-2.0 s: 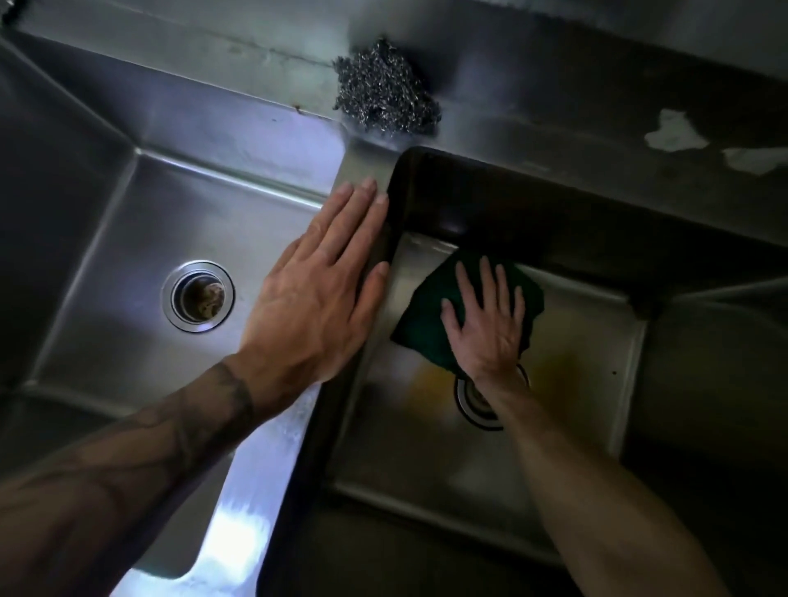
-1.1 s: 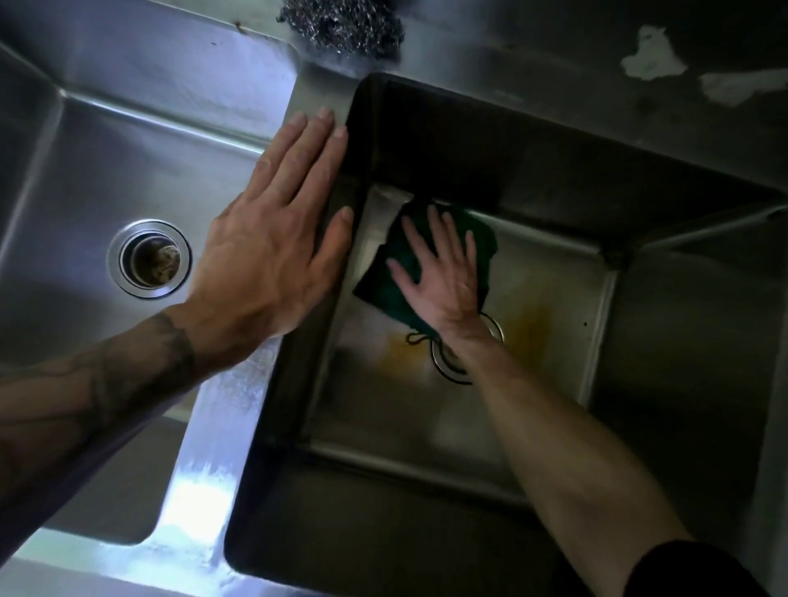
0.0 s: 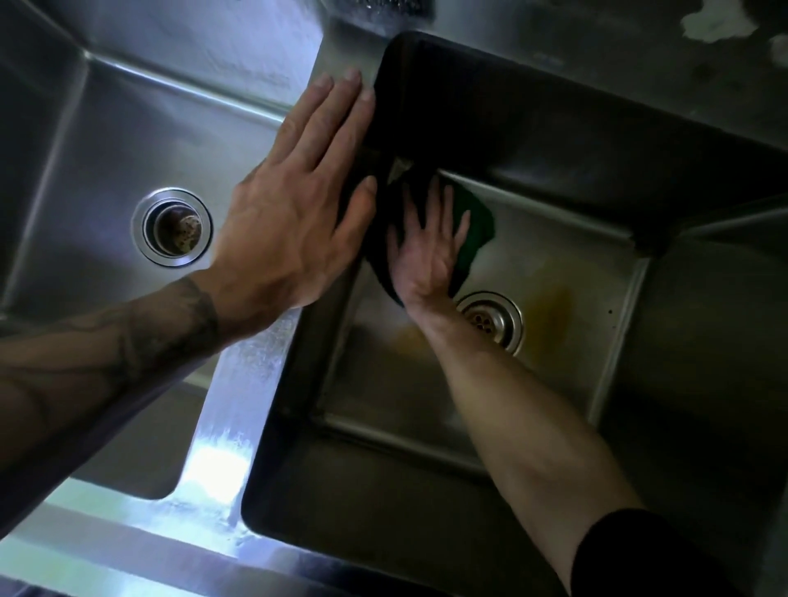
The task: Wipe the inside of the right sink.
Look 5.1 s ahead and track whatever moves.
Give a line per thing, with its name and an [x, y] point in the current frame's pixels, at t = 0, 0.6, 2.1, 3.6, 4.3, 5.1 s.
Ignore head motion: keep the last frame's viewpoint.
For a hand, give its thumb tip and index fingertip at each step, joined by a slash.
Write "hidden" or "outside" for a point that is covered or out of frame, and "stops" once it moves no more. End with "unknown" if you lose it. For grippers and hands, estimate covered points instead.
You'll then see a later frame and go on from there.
dark green cloth: [428, 234] [414, 316] [439, 397] [479, 410] [461, 399] [552, 392]
left hand: [367, 170]/[356, 78] [366, 170]/[355, 80] [335, 302]/[303, 214] [340, 306]/[306, 215] [338, 305]/[304, 215] [330, 302]/[299, 213]
right hand: [389, 221]/[408, 184] [382, 318]/[384, 279] [404, 426]/[389, 381] [444, 432]/[429, 389] [429, 419]/[418, 373] [511, 393]/[518, 345]

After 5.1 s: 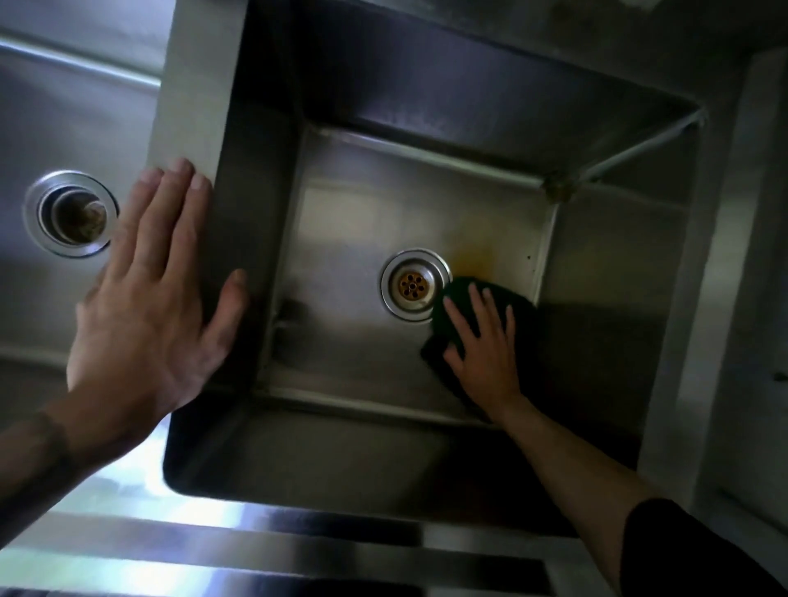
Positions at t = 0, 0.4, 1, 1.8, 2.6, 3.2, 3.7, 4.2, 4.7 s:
dark green cloth: [483, 338] [487, 326] [498, 264] [503, 248] [511, 236] [462, 222] [422, 210] [301, 139] [280, 154]
left hand: [231, 265]/[181, 175] [233, 266]/[183, 175] [233, 269]/[185, 177] [234, 269]/[183, 177] [236, 267]/[185, 175] [235, 267]/[182, 174] [233, 267]/[190, 178] [195, 247]/[191, 179] [193, 232]/[194, 170]
right hand: [447, 345]/[449, 299] [456, 317]/[467, 280] [473, 254]/[487, 222] [482, 234]/[501, 201] [496, 220]/[520, 195] [435, 191]/[473, 176] [403, 180]/[435, 172] [287, 128]/[308, 117] [285, 97]/[294, 99]

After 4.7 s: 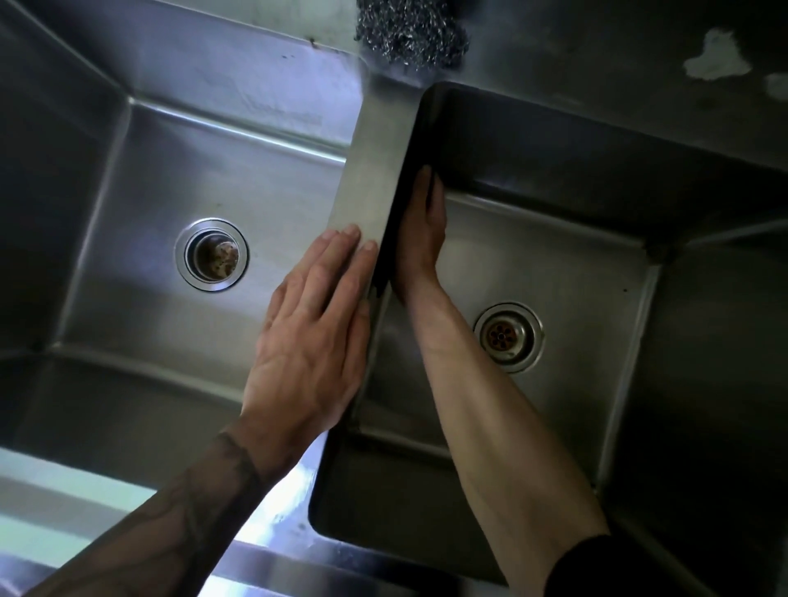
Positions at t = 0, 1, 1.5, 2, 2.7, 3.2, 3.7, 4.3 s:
dark green cloth: [404, 215] [409, 199] [404, 224] [389, 266] [382, 310] [376, 314] [365, 374] [362, 452]
left hand: [358, 297]/[362, 242] [364, 296]/[358, 236] [360, 295]/[358, 238] [361, 295]/[359, 238] [366, 293]/[360, 236] [365, 295]/[360, 236] [365, 295]/[361, 238] [345, 391]/[325, 328]
right hand: [421, 170]/[420, 167] [395, 208]/[403, 180] [389, 238]/[392, 215] [383, 276]/[381, 264] [357, 344]/[368, 299] [358, 343]/[369, 307] [355, 386]/[363, 346] [368, 449]/[355, 424]

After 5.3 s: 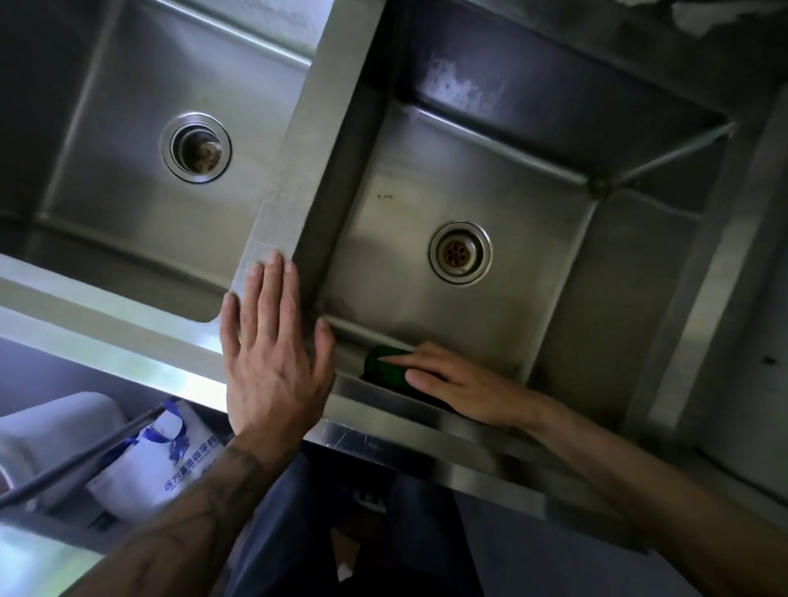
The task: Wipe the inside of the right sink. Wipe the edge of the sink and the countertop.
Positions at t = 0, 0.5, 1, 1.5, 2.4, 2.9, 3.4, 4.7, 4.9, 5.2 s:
dark green cloth: [394, 372] [424, 376] [456, 380] [472, 382] [520, 350] [510, 347] [534, 378] [573, 352] [632, 323] [595, 331]
left hand: [314, 320]/[275, 265] [311, 319]/[273, 262] [314, 321]/[276, 263] [314, 322]/[278, 263] [459, 343]/[459, 295] [522, 367]/[517, 309] [550, 370]/[527, 355] [581, 324]/[564, 326] [640, 291]/[619, 296] [605, 301]/[592, 307]
right hand: [405, 372]/[383, 357] [430, 373]/[413, 362] [456, 374]/[443, 366] [469, 368]/[459, 365] [590, 370]/[599, 334] [641, 393]/[684, 358] [646, 391]/[707, 364] [649, 392]/[707, 363] [645, 392]/[705, 362] [662, 356]/[726, 327]

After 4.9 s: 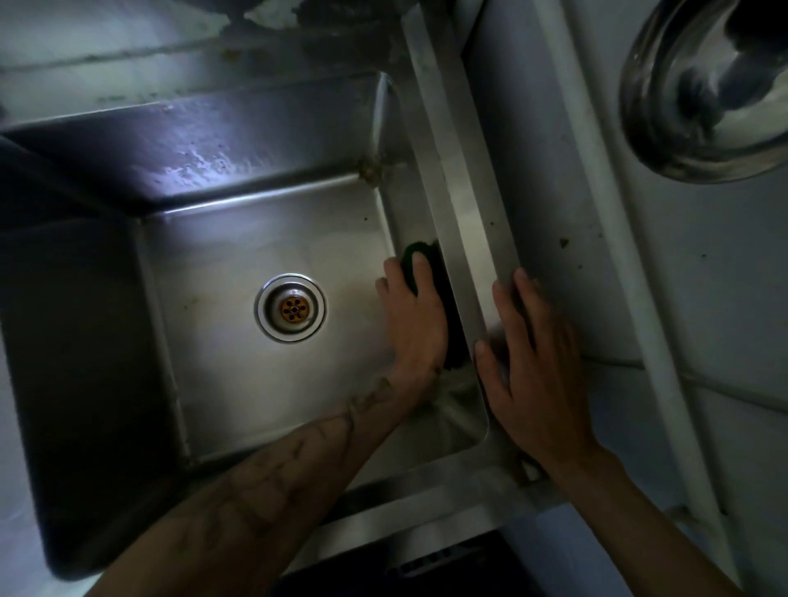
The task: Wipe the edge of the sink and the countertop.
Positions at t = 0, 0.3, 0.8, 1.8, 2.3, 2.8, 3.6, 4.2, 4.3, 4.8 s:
dark green cloth: [431, 289] [423, 310] [421, 275] [387, 160] [396, 157] [427, 105] [447, 169] [479, 272] [481, 274] [502, 333]
left hand: [419, 257]/[420, 266] [417, 276]/[418, 286] [411, 244]/[409, 254] [377, 142]/[371, 152] [379, 123]/[385, 140] [489, 105]/[489, 70] [508, 185]/[499, 147] [528, 290]/[527, 241] [528, 291]/[526, 245] [547, 346]/[544, 297]
right hand: [483, 343]/[507, 284] [474, 302]/[501, 242] [464, 269]/[490, 208] [461, 276]/[487, 211] [460, 276]/[488, 211] [462, 273]/[486, 213] [509, 349]/[537, 299] [519, 383]/[549, 344] [523, 395]/[558, 354] [535, 420]/[575, 383]

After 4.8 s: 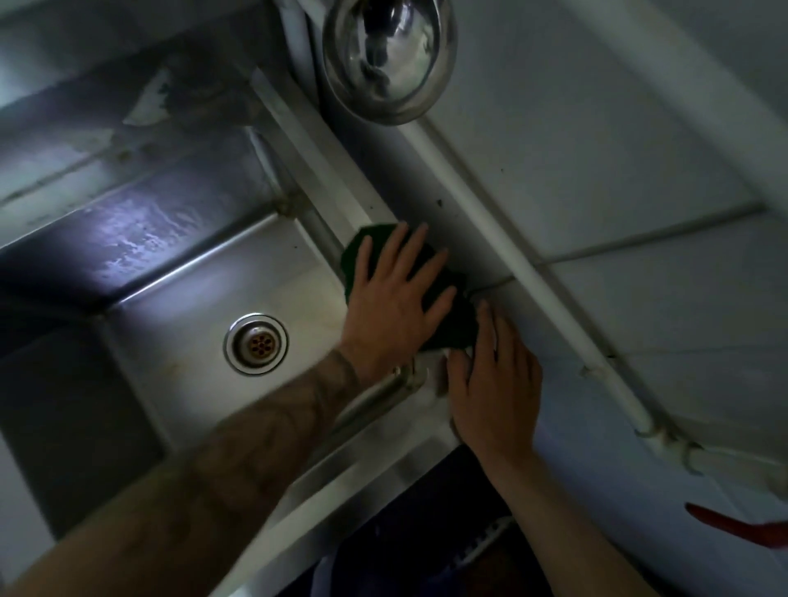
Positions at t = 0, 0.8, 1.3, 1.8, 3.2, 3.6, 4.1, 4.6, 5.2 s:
dark green cloth: [406, 288] [448, 363] [449, 385] [381, 455] [380, 462] [294, 533] [282, 545] outside outside
left hand: [446, 286]/[436, 250] [491, 409]/[509, 370] [270, 528]/[256, 476] [254, 534]/[252, 481] outside/[196, 529] outside/[162, 550] outside/[161, 549] outside outside
right hand: [463, 349]/[487, 309] [532, 393]/[551, 346] [432, 380]/[429, 334] [382, 462]/[388, 410] [365, 451]/[373, 400] [267, 531]/[278, 481] [256, 538]/[268, 485] outside/[190, 541] outside

